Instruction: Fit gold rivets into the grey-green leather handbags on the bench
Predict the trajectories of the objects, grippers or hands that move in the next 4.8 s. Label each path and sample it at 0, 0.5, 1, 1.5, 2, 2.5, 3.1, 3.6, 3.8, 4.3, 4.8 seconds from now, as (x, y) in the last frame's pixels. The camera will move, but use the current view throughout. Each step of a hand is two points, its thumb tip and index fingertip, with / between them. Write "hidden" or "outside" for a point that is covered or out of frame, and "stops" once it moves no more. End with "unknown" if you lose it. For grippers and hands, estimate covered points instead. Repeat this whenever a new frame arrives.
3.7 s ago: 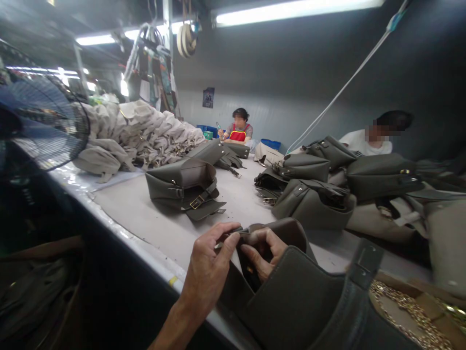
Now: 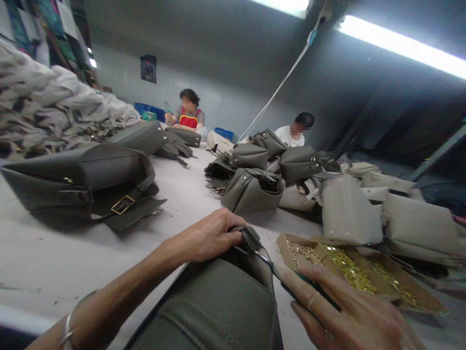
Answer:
grey-green leather handbag: (218, 301) (216, 305) (221, 305) (225, 303) (222, 306) (222, 308) (231, 307) (231, 306) (232, 307) (231, 303) (237, 312)
green-handled pliers: (290, 279) (287, 269) (290, 261) (278, 267) (284, 265) (288, 262) (299, 273) (297, 277) (286, 275) (286, 275) (279, 264)
left hand: (244, 238)/(254, 249) (240, 232)/(251, 242) (244, 225)/(254, 218) (254, 228)/(262, 225) (240, 248)/(255, 228) (243, 251)/(254, 232) (242, 246)/(256, 228) (240, 242)/(257, 228) (242, 242)/(256, 230) (243, 237)/(255, 226) (247, 240)/(256, 238)
right hand: (308, 298)/(277, 271) (300, 294)/(275, 262) (291, 264)/(279, 245) (293, 294)/(268, 263) (309, 288)/(274, 266) (291, 272)/(269, 256) (295, 256)/(275, 254) (296, 278)/(279, 266) (290, 284)/(271, 267) (300, 294)/(270, 259) (286, 281)/(260, 250)

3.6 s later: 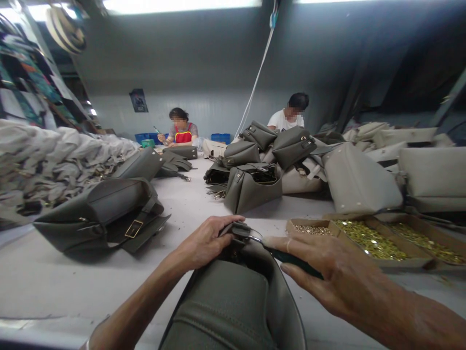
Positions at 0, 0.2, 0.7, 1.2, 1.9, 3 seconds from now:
grey-green leather handbag: (232, 297) (232, 297) (231, 294) (237, 300) (238, 289) (240, 288)
green-handled pliers: (284, 256) (276, 257) (275, 257) (272, 249) (277, 261) (279, 266)
left hand: (232, 237)/(248, 220) (234, 236)/(247, 222) (233, 231)/(246, 219) (236, 233)/(247, 230) (235, 231)/(245, 217) (238, 231)/(246, 217)
right hand: (284, 258)/(266, 250) (282, 264)/(260, 252) (292, 272)/(258, 245) (281, 263)/(251, 239) (297, 281)/(263, 252) (300, 286)/(264, 255)

